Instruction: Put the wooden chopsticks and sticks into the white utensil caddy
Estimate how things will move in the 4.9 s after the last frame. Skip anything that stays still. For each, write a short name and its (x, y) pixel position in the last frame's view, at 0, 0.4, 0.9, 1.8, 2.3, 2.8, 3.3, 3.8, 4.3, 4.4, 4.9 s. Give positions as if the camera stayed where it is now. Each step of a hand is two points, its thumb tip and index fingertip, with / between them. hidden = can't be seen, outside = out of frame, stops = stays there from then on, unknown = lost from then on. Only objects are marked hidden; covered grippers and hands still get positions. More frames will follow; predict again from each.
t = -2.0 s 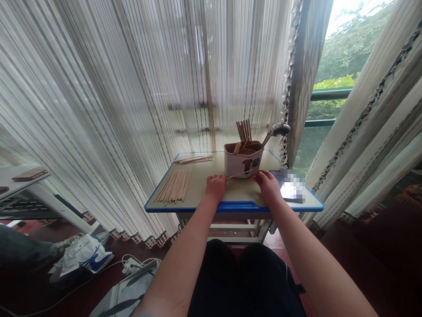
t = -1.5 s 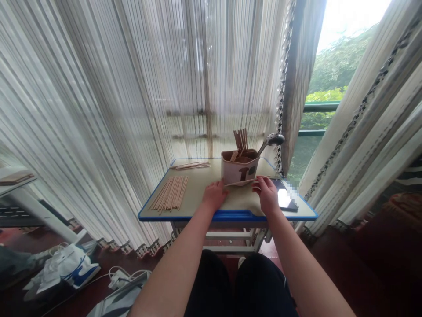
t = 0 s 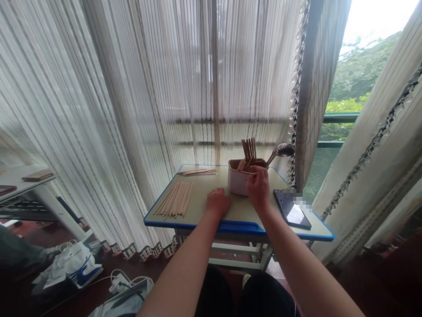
light wooden chopstick: hidden hidden hidden hidden hidden (211, 187) (232, 191) (262, 147) (244, 162) stops
left hand: (229, 196)/(224, 192) (220, 195)/(217, 192) (212, 193)/(205, 190) (209, 194)/(208, 194) (207, 194)/(208, 194) (209, 190)/(209, 189) (228, 198)/(233, 191) (239, 179)/(228, 169) (239, 180)/(230, 171) stops
right hand: (253, 177)/(251, 167) (242, 196)/(241, 190) (242, 195)/(240, 191) (242, 195)/(240, 193) (242, 195)/(240, 193) (240, 194)/(238, 193) (250, 184)/(245, 187) (270, 137)/(265, 147) (246, 157)/(248, 163) (246, 159)/(247, 162) (251, 157)/(246, 159)

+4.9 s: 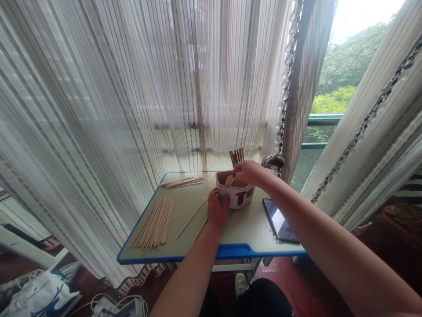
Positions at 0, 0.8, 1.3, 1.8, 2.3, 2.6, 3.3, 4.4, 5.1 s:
light wooden chopstick: (193, 217) (198, 214) (204, 219) (234, 199) (241, 173) (236, 175) (233, 180) hidden hidden
light wooden chopstick: (204, 226) (204, 226) (204, 226) (204, 226) (204, 226) (204, 226) (204, 226) (214, 224) (230, 206)
left hand: (227, 198)/(217, 188) (199, 227)/(198, 226) (199, 231)/(199, 230) (224, 219)/(216, 208) (220, 217)/(215, 214) (220, 217)/(216, 214) (220, 217)/(216, 214) (224, 219)/(223, 214) (221, 217)/(215, 206)
right hand: (239, 174)/(234, 175) (233, 187)/(222, 176) (227, 222)/(227, 225) (250, 185)/(247, 187) (247, 159)/(245, 159) (237, 166)/(236, 167) (235, 174)/(234, 175) (237, 211)/(234, 207) (239, 188)/(236, 190)

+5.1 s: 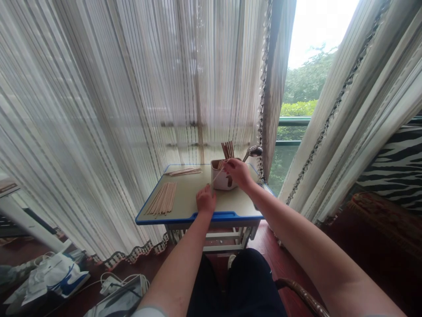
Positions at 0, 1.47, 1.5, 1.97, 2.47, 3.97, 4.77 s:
left hand: (213, 192)/(210, 185) (215, 195)/(213, 195) (215, 195)/(213, 195) (214, 195)/(213, 195) (214, 195)/(213, 195) (209, 201)/(202, 197) (192, 198)/(193, 196)
right hand: (224, 164)/(224, 167) (225, 161)/(219, 157) (225, 161)/(218, 156) (217, 166)/(215, 161) (221, 166)/(219, 165) (224, 198)/(222, 192) (223, 198)/(222, 196)

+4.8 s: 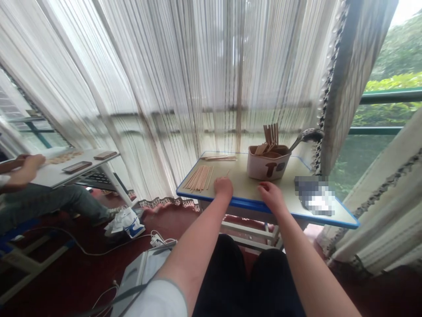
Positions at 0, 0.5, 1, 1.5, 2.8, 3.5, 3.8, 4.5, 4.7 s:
light wooden chopstick: (225, 178) (237, 178) (235, 173) (233, 174) (285, 141) (271, 131) (263, 147) hidden hidden
light wooden chopstick: hidden (233, 170) (233, 170) (233, 170) (233, 170) (233, 170) (233, 170) (222, 173) (231, 169)
left hand: (226, 181)/(227, 180) (230, 181)/(233, 182) (230, 178)/(231, 177) (230, 179)/(230, 177) (242, 181)/(237, 176) (239, 178)/(235, 175) (237, 177)/(235, 177) (223, 178)/(225, 179) (224, 177)/(225, 177)
right hand: (260, 186)/(259, 184) (259, 186)/(259, 182) (260, 186)/(263, 176) (264, 183)/(266, 178) (276, 156)/(276, 154) (265, 142)/(263, 142) (266, 139)/(262, 141) (252, 174)/(248, 171) (251, 176)/(248, 170)

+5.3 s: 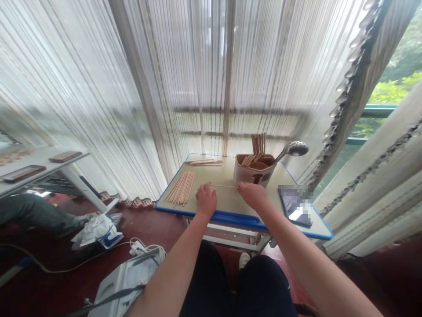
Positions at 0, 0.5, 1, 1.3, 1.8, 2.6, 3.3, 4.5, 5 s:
light wooden chopstick: (224, 186) (250, 171) (246, 193) (244, 197) (247, 192) (248, 192) (269, 147) (256, 157) hidden
left hand: (213, 191)/(211, 184) (211, 190)/(212, 191) stops
right hand: (239, 188)/(242, 191) (250, 177)/(247, 183) (248, 186)/(246, 200) (244, 191)/(238, 199) (245, 191)/(239, 197) (244, 195)/(242, 200) (265, 150)/(262, 155) (255, 149)/(255, 154) (223, 188)/(223, 191)

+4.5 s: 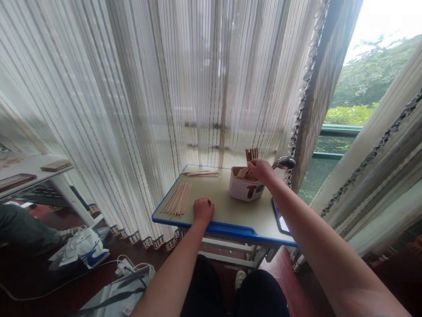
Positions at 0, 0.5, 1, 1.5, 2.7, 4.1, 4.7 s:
light wooden chopstick: hidden hidden hidden (195, 195) (211, 197) (211, 202) (209, 203)
light wooden chopstick: hidden hidden (193, 194) (198, 193) (202, 196) stops
light wooden chopstick: hidden hidden (195, 194) (200, 193) (204, 196) stops
left hand: (211, 202)/(210, 204) (186, 206)/(186, 204) (195, 205)/(198, 205) (196, 203)/(196, 202) (201, 201)/(204, 200) (190, 200)/(190, 195) (193, 200)/(192, 197)
right hand: (248, 162)/(249, 167) (220, 199)/(219, 201) (227, 200)/(225, 202) (228, 199)/(226, 201) (228, 200)/(226, 200) (225, 205)/(224, 204) (224, 207)/(223, 205)

